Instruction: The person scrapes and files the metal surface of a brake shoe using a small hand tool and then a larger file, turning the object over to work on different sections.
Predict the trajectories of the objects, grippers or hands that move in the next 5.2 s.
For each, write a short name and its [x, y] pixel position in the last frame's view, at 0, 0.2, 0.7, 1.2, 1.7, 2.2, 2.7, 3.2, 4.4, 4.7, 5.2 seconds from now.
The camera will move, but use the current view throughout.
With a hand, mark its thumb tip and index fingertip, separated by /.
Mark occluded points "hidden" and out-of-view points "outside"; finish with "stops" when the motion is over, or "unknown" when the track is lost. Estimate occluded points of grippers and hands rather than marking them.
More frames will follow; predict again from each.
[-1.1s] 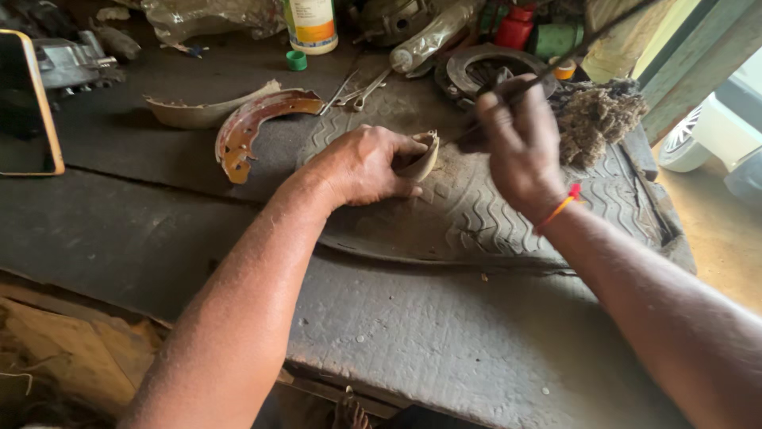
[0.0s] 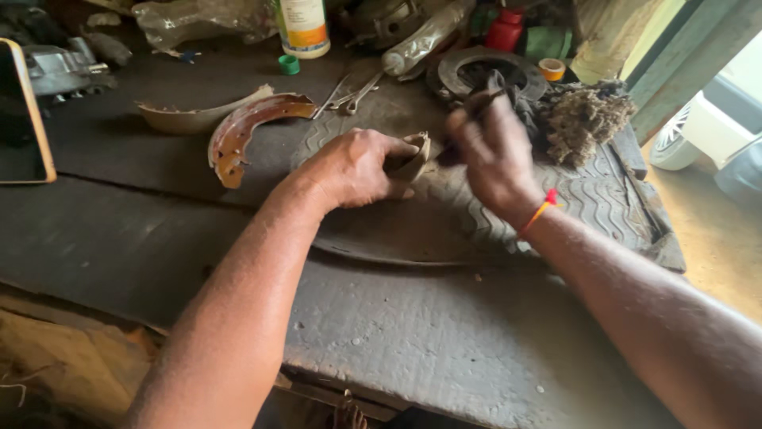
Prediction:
curved beige brake shoe lining: [416, 161] [413, 162] [403, 158] [396, 148] [391, 149] [388, 151] [394, 154] [397, 150] [383, 148] [380, 150] [379, 153]
long flat metal file: [506, 95] [527, 73] [467, 90] [445, 137] [427, 127] [405, 138] [431, 127] [429, 115] [406, 119] [396, 120] [413, 116]
left hand: [411, 193]/[422, 149] [408, 192]/[417, 151] [426, 178]/[408, 150] [398, 166]/[396, 148] [399, 170]/[394, 156] [401, 174]/[393, 157] [400, 171]/[392, 152] [397, 172]/[387, 157] [395, 172]/[387, 162] [390, 175]/[378, 163] [387, 179]/[371, 149]
right hand: [472, 114]/[475, 103] [469, 105]/[476, 103] [462, 131]/[472, 103] [445, 161]/[444, 122] [433, 160]/[434, 118] [421, 162]/[426, 119] [425, 157]/[424, 112] [426, 154]/[429, 107] [421, 158]/[419, 118] [415, 162]/[411, 119] [417, 163]/[417, 112]

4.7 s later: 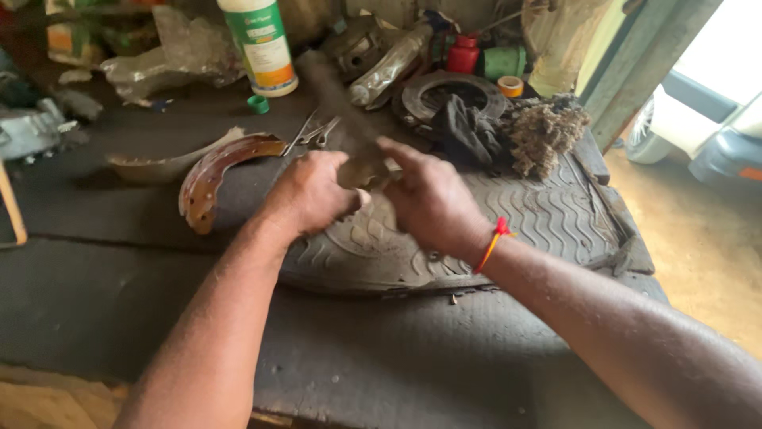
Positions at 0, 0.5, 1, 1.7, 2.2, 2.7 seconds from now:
curved beige brake shoe lining: [355, 174] [354, 178] [370, 171] [357, 180] [362, 177] [368, 168]
long flat metal file: [366, 145] [382, 141] [341, 167] [365, 146] [390, 141] [427, 153]
left hand: [366, 198]/[355, 186] [364, 202]/[347, 173] [349, 196]/[349, 171] [353, 206]/[337, 185] [348, 206]/[336, 185] [349, 200]/[334, 184]
right hand: [387, 185]/[380, 144] [389, 186]/[385, 136] [380, 202]/[361, 146] [393, 193]/[383, 156] [417, 200]/[405, 135] [423, 165]/[416, 130]

